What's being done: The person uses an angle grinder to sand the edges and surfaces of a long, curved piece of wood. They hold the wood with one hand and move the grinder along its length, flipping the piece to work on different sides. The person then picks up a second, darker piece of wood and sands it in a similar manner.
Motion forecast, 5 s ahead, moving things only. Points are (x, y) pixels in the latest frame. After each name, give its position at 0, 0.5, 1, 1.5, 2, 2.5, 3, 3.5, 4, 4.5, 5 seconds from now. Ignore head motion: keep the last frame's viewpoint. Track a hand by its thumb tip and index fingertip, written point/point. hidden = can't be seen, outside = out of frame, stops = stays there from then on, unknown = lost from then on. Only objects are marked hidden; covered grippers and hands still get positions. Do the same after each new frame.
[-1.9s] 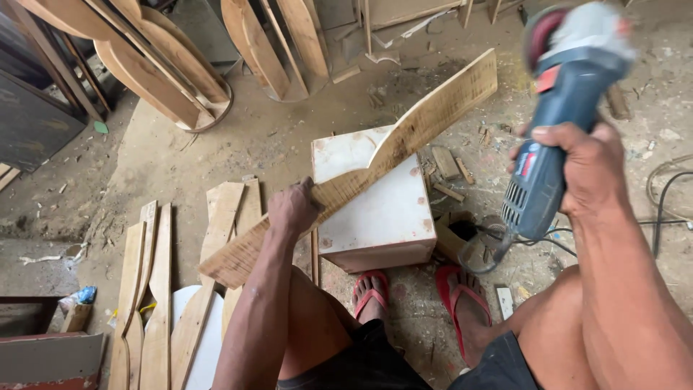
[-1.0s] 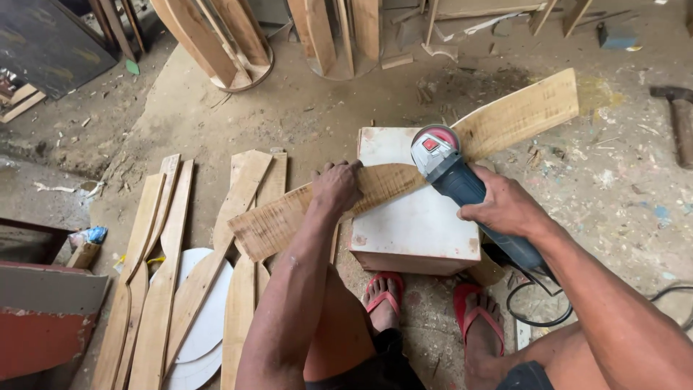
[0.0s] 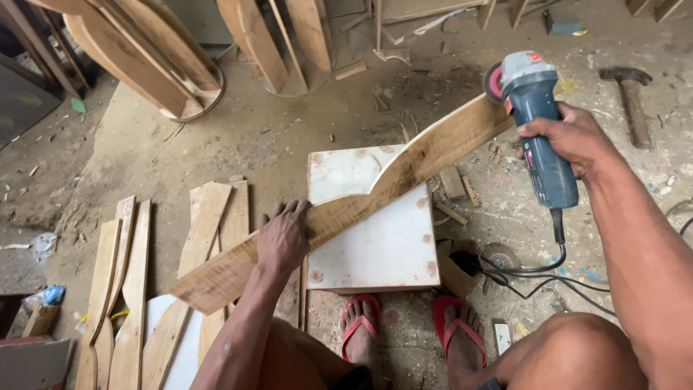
blue angle grinder: (538, 128) (591, 154) (410, 241) (412, 247) (540, 192) (629, 165) (682, 246) (508, 269) (434, 261) (485, 270) (626, 200)
long curved wooden plank: (366, 203) (375, 205) (370, 204) (374, 208) (363, 221) (372, 219) (388, 222) (385, 210) (387, 213) (392, 209) (396, 212)
left hand: (309, 230)/(306, 206) (310, 245)/(319, 219) (343, 232)/(340, 220) (341, 237)/(344, 221) (329, 245)/(336, 224) (320, 255)/(346, 228) (406, 233)/(385, 197) (368, 267)/(346, 210) (363, 255)/(357, 221) (362, 253)/(356, 220) (363, 257)/(354, 242)
right hand: (528, 133)/(529, 114) (571, 169)/(597, 137) (399, 262)/(403, 212) (391, 262)/(404, 213) (520, 200)/(540, 162) (619, 159)/(619, 158) outside/(666, 225) (486, 276)/(500, 256) (415, 278)/(429, 255) (469, 274)/(480, 251) (612, 194)/(622, 191)

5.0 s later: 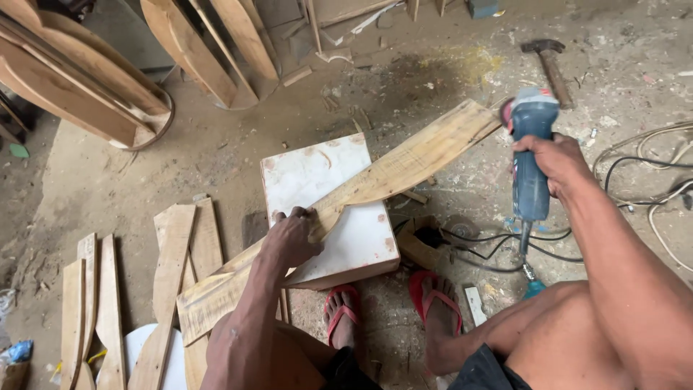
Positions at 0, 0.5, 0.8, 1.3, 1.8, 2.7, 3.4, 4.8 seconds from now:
blue angle grinder: (532, 152) (566, 144) (555, 146) (514, 148) (483, 151) (428, 175) (409, 194) (414, 197)
long curved wooden plank: (342, 199) (322, 200) (244, 133) (146, 200) (295, 210) (298, 219) (315, 214) (315, 212)
left hand: (318, 247)/(309, 235) (331, 209)/(316, 190) (225, 151)/(213, 148) (169, 196)/(172, 205) (299, 225)/(310, 236) (272, 222)/(274, 222) (303, 219)/(301, 218) (301, 221)/(299, 223)
right hand: (519, 149)/(528, 145) (551, 154)/(559, 135) (552, 148)/(530, 137) (510, 138)/(500, 128) (480, 145)/(472, 133) (417, 176)/(412, 164) (391, 196)/(395, 180) (399, 201)/(397, 179)

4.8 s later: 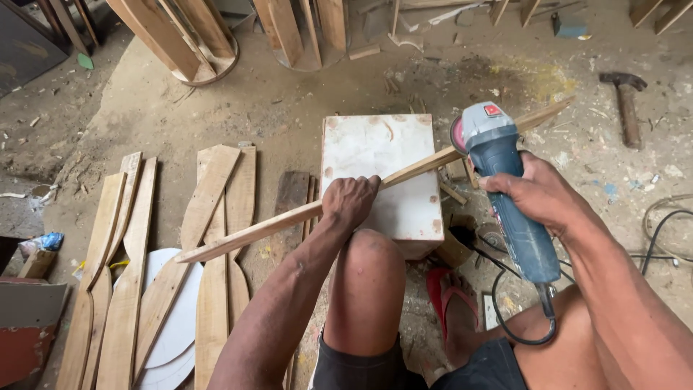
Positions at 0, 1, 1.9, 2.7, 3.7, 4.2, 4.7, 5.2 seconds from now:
blue angle grinder: (506, 188) (512, 187) (498, 193) (520, 182) (506, 175) (492, 176) (492, 181) (496, 174)
right hand: (491, 188)/(489, 167) (490, 188)/(503, 165) (478, 195)/(489, 170) (502, 180)/(517, 165) (488, 169)/(499, 159) (473, 175)/(483, 157) (474, 181)/(481, 162) (477, 173)/(479, 164)

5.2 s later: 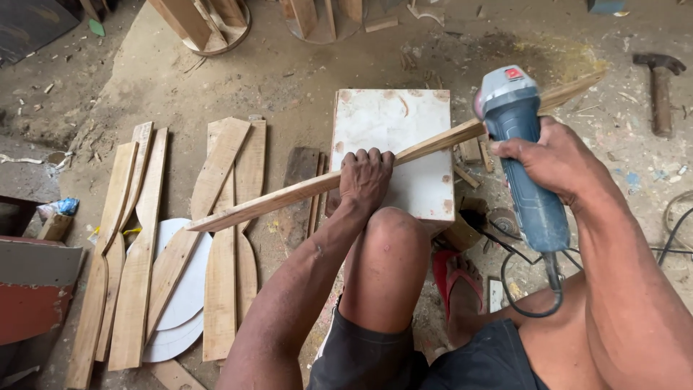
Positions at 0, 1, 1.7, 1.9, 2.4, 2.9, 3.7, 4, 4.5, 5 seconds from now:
blue angle grinder: (523, 155) (594, 137) (580, 142) (552, 147) (545, 137) (551, 140) (551, 142) (556, 143) (498, 170) (598, 128)
long curved wooden plank: (395, 159) (385, 161) (370, 156) (378, 157) (383, 156) (387, 159) stops
left hand: (377, 165)/(374, 163) (373, 159)/(379, 151) (356, 156)/(362, 146) (363, 157)/(368, 148) (367, 164)/(370, 153) (372, 164)/(372, 156) stops
right hand: (502, 154)/(504, 144) (587, 121)/(581, 124) (577, 133)/(566, 119) (540, 139)/(537, 125) (525, 133)/(532, 116) (532, 139)/(542, 117) (531, 137)/(541, 120) (535, 137)/(543, 123) (470, 174)/(488, 159) (579, 123)/(590, 105)

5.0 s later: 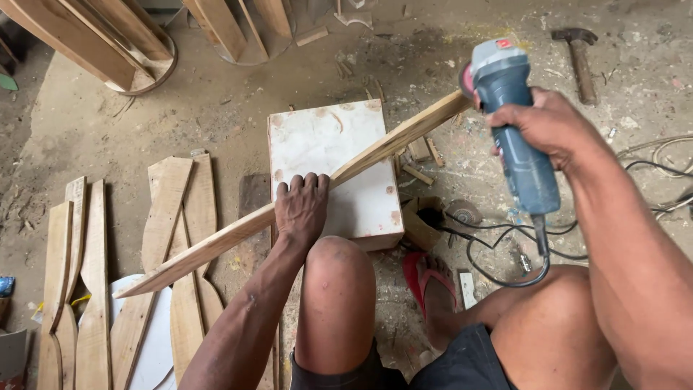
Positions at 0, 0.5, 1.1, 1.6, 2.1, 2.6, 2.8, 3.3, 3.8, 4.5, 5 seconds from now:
blue angle grinder: (513, 124) (563, 86) (562, 93) (523, 112) (522, 118) (571, 96) (568, 100) (535, 117) (523, 117) (521, 120) (462, 153)
right hand: (495, 122)/(503, 102) (551, 75)/(555, 74) (552, 85)/(547, 84) (508, 109)/(510, 93) (508, 117)/(508, 97) (558, 89)/(561, 84) (556, 93)/(554, 88) (518, 117)/(522, 94) (509, 111)/(516, 102) (505, 119)/(511, 99) (445, 161)/(444, 137)

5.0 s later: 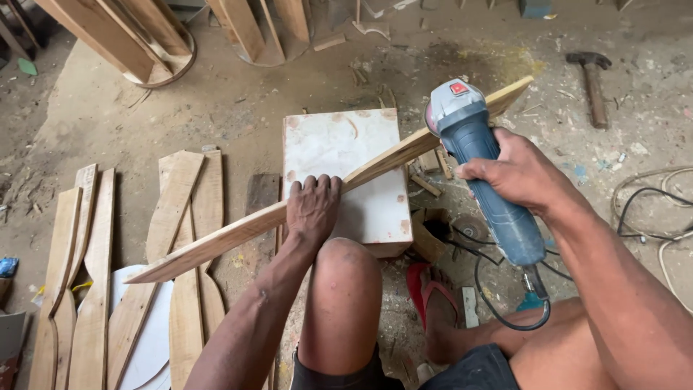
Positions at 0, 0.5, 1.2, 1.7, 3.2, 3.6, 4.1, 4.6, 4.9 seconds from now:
blue angle grinder: (483, 168) (461, 180) (480, 190) (580, 182) (459, 178) (457, 185) (466, 176) (547, 154) (511, 164)
long curved wooden plank: (343, 185) (347, 183) (345, 181) (335, 185) (347, 182) (349, 183) (350, 184) (328, 175) (332, 180)
left hand: (329, 193)/(327, 186) (332, 189)/(328, 187) (327, 188)/(332, 176) (320, 196)/(320, 183) (332, 188)/(333, 180) (333, 188)/(331, 182) (334, 191)/(332, 185) (316, 195)/(324, 169) (314, 185)/(327, 168)
right hand: (465, 175)/(465, 151) (447, 186)/(444, 154) (461, 195)/(465, 163) (581, 177)/(555, 146) (441, 183)/(445, 152) (440, 188)/(443, 159) (445, 176)/(457, 144) (547, 144)/(534, 126) (502, 156)/(496, 134)

